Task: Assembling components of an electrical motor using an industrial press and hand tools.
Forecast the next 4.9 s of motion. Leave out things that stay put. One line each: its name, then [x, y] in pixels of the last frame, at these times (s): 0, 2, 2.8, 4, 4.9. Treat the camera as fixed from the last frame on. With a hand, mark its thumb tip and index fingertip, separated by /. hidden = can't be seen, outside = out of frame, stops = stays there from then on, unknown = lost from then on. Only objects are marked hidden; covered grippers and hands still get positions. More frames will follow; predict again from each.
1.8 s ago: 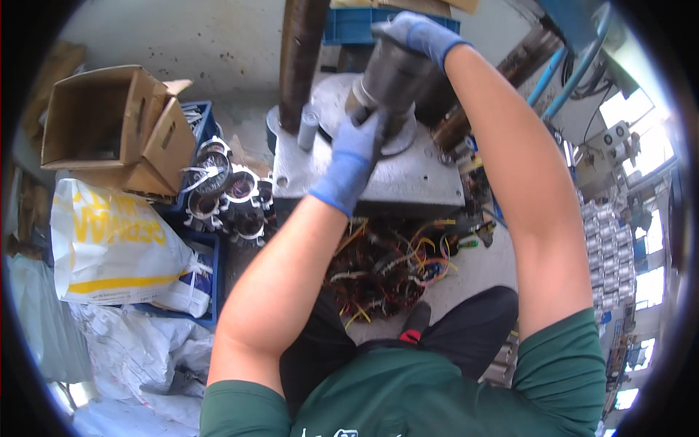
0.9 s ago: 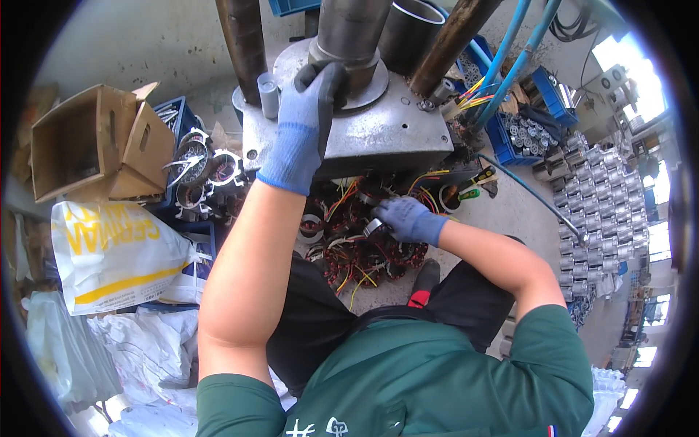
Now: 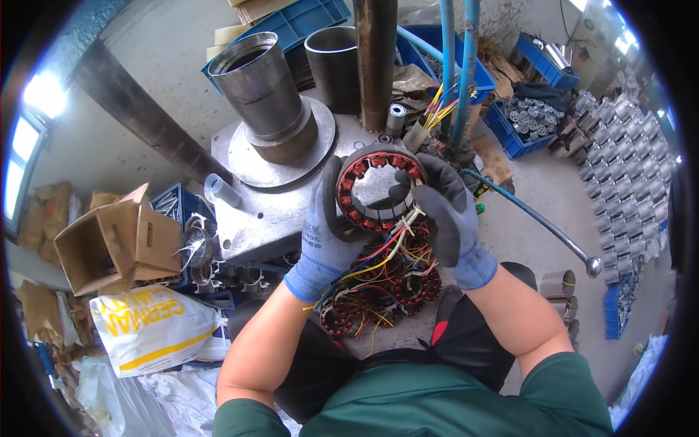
stator ring with red coils and coloured leads: [381, 190] [362, 187] [326, 189] [336, 191] [345, 183]
orange-handled screwdriver: hidden hidden hidden [438, 207] [352, 184]
left hand: [378, 229]/[333, 161] [335, 204]/[336, 180] [316, 213]/[312, 179] [324, 209]/[316, 155] [351, 204]/[326, 155]
right hand: [418, 191]/[412, 166] [385, 199]/[390, 160] [425, 217]/[428, 211] [440, 209]/[439, 196] [369, 143]/[346, 168]

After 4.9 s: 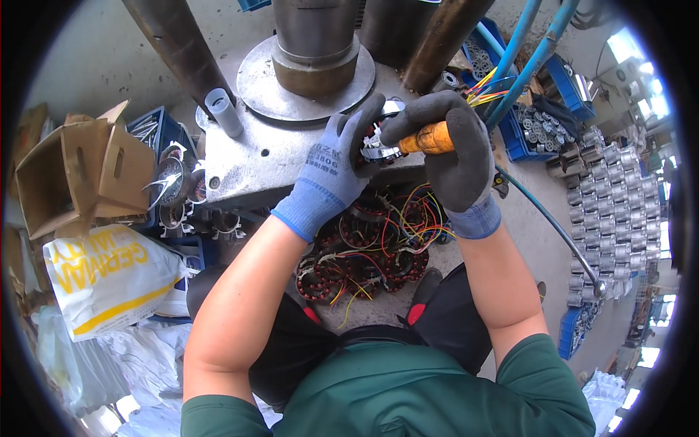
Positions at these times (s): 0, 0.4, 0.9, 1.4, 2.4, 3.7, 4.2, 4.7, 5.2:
stator ring with red coils and coloured leads: [384, 137] [395, 134] [393, 125] [392, 127] [393, 131] [392, 139] stops
orange-handled screwdriver: [424, 140] [438, 155] [452, 156] [457, 151] [433, 150] [419, 187] [425, 196] [434, 205] [431, 200]
left hand: [381, 162]/[374, 98] [372, 154]/[382, 100] [378, 149]/[377, 90] [381, 145]/[384, 85] [371, 154]/[372, 91] [380, 160]/[371, 104] [387, 170]/[380, 107] [387, 171]/[382, 110] [382, 167]/[376, 107]
right hand: [463, 102]/[419, 119] [487, 128]/[429, 140] [483, 127]/[431, 138] [479, 112]/[432, 131] [456, 130]/[450, 122] [430, 206]/[427, 184] [436, 216]/[433, 185] [445, 223]/[436, 193] [444, 217]/[434, 186]

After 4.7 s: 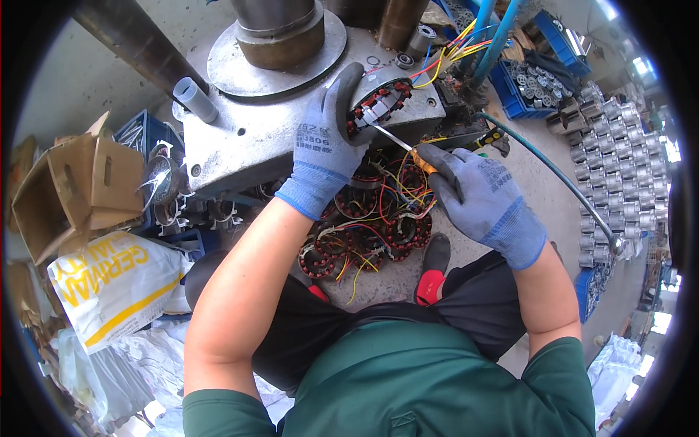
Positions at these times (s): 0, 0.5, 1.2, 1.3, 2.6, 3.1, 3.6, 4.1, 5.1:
stator ring with red coils and coloured leads: [379, 104] [375, 100] [373, 103] [376, 101] [381, 105] [382, 103] [378, 104] [383, 95] [448, 130]
orange-handled screwdriver: [424, 162] [420, 156] [412, 161] [418, 161] [416, 167] [411, 154] [469, 166] hidden hidden
left hand: [370, 132]/[353, 69] [364, 130]/[347, 68] [367, 130]/[347, 69] [367, 131]/[350, 68] [374, 135]/[355, 70] [378, 132]/[360, 66] [359, 133]/[355, 66] [374, 131]/[353, 99] [359, 108]/[364, 102]
right hand: [438, 180]/[425, 149] [436, 173]/[421, 142] [425, 180]/[418, 148] [431, 180]/[424, 149] [427, 183]/[423, 146] [427, 174]/[420, 145] [471, 170]/[477, 165] [419, 185]/[412, 156] [498, 122]/[452, 86]

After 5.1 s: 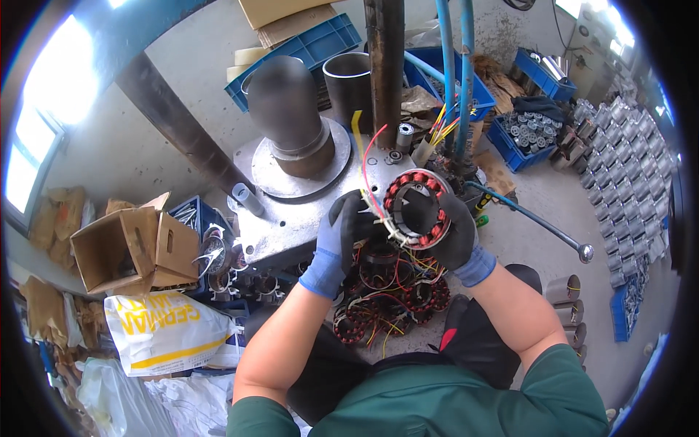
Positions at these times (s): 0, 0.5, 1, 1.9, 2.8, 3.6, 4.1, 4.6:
stator ring with red coils and coloured leads: [416, 209] [398, 227] [378, 209] [408, 217] [254, 67] [267, 67] stops
left hand: [360, 203]/[366, 197] [379, 235]/[397, 217] [375, 213]/[377, 204] [405, 269]/[401, 228] [254, 84]/[249, 78] [273, 83]/[265, 78] [272, 87]/[265, 79] [274, 89]/[264, 82]
right hand: [449, 194]/[418, 175] [417, 201]/[393, 207] [407, 219]/[401, 185] [415, 196]/[398, 190] [384, 215]/[378, 184] [381, 225]/[373, 193] [376, 232]/[368, 198] [376, 237]/[369, 203]

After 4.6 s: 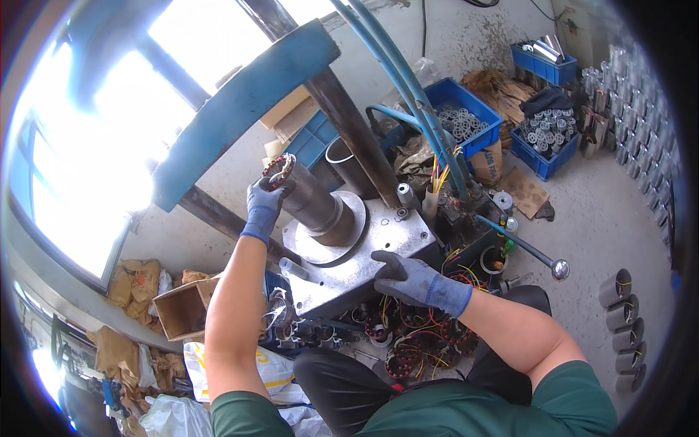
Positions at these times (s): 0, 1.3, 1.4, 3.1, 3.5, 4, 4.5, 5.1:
left hand: [291, 184]/[284, 179] [290, 185]/[278, 178] [268, 189]/[251, 176] outside outside outside outside outside
right hand: [378, 286]/[376, 259] [384, 306]/[378, 278] [390, 303]/[383, 278] [452, 275]/[448, 265] [455, 276]/[444, 268] [447, 291]/[435, 283] [435, 296]/[425, 289] [463, 272]/[450, 267]

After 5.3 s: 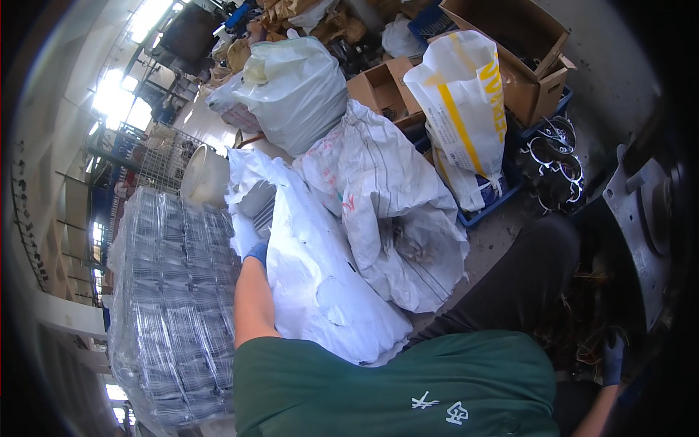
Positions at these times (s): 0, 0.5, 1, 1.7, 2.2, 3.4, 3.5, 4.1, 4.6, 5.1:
white woven sack of metal housings: [313, 268] [318, 276] [312, 280] [323, 285] [358, 247] hidden hidden hidden hidden [333, 287]
dark-handled scissors: hidden hidden hidden hidden hidden hidden hidden [381, 404] outside [594, 395]
left hand: [248, 210]/[245, 206] [280, 245]/[275, 237] [288, 251]/[286, 245] [276, 237]/[291, 238] [423, 211]/[423, 215] [522, 353]/[516, 348] [522, 353]/[516, 348] [518, 328]/[514, 323] [426, 215]/[425, 213] [308, 235]/[299, 226]
right hand: [605, 342]/[612, 330] [604, 339]/[610, 328] [602, 347]/[610, 336] [603, 340]/[609, 326] [594, 385]/[600, 376] [395, 395]/[390, 390] [397, 393]/[393, 389] [382, 404]/[377, 404] outside [586, 420]/[592, 393]

